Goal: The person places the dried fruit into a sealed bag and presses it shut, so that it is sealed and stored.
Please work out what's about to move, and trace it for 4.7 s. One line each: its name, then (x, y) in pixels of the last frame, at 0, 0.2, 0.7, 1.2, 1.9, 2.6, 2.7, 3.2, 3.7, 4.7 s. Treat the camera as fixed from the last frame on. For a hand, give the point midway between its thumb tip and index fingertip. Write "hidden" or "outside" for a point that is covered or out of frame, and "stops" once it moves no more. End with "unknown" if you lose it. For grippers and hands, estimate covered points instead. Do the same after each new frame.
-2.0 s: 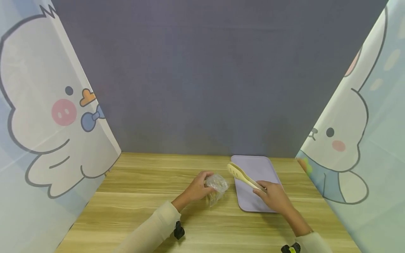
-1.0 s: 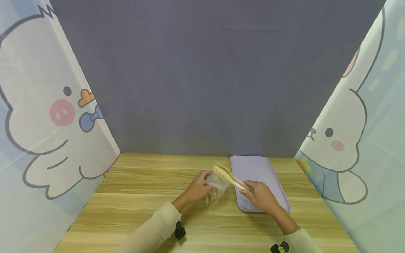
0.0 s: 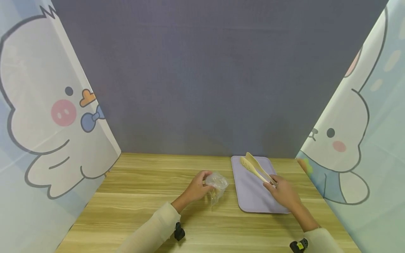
cream plastic tongs: (265, 179) (276, 179) (293, 183) (302, 192) (303, 194) stops
right hand: (268, 184) (278, 183) (296, 187) (305, 197) (307, 201) (284, 180) (277, 180) (249, 182) (226, 191) (225, 189)

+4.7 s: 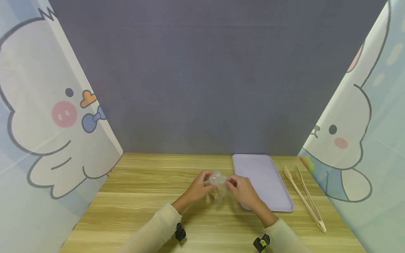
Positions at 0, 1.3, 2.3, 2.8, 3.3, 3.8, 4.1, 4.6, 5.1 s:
clear zip bag of dried fruit: (218, 187) (225, 178) (227, 173) (233, 171) (227, 173) (224, 174) (222, 174) (220, 172) (219, 169)
left hand: (215, 182) (213, 193) (209, 194) (211, 179) (217, 173) (216, 169) (215, 167) (216, 161) (216, 156)
right hand: (226, 187) (233, 172) (244, 160) (238, 159) (234, 162) (236, 164) (235, 167) (236, 173) (227, 192)

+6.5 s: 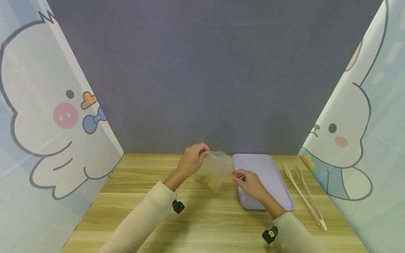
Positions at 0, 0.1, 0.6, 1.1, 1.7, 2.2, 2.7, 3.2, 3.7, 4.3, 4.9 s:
clear zip bag of dried fruit: (214, 171) (212, 173) (215, 173) (225, 177) (220, 180) (220, 179) (219, 175) (223, 177) (221, 180) stops
left hand: (208, 155) (208, 156) (207, 158) (212, 167) (209, 167) (211, 168) (214, 167) (214, 168) (216, 169) (220, 170) (222, 170)
right hand: (233, 179) (234, 176) (232, 166) (234, 165) (234, 164) (236, 167) (234, 166) (233, 166) (232, 168) (228, 170) (223, 171)

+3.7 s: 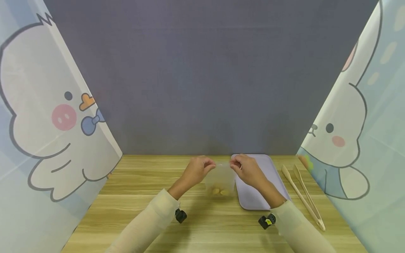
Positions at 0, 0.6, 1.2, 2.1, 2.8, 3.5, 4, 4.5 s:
clear zip bag of dried fruit: (220, 181) (222, 182) (221, 181) (221, 185) (223, 183) (220, 180) (219, 180) (218, 193)
left hand: (215, 169) (219, 171) (221, 171) (217, 172) (216, 171) (211, 169) (208, 171) (203, 183)
right hand: (231, 169) (227, 171) (222, 171) (220, 171) (224, 171) (239, 172) (239, 173) (235, 183)

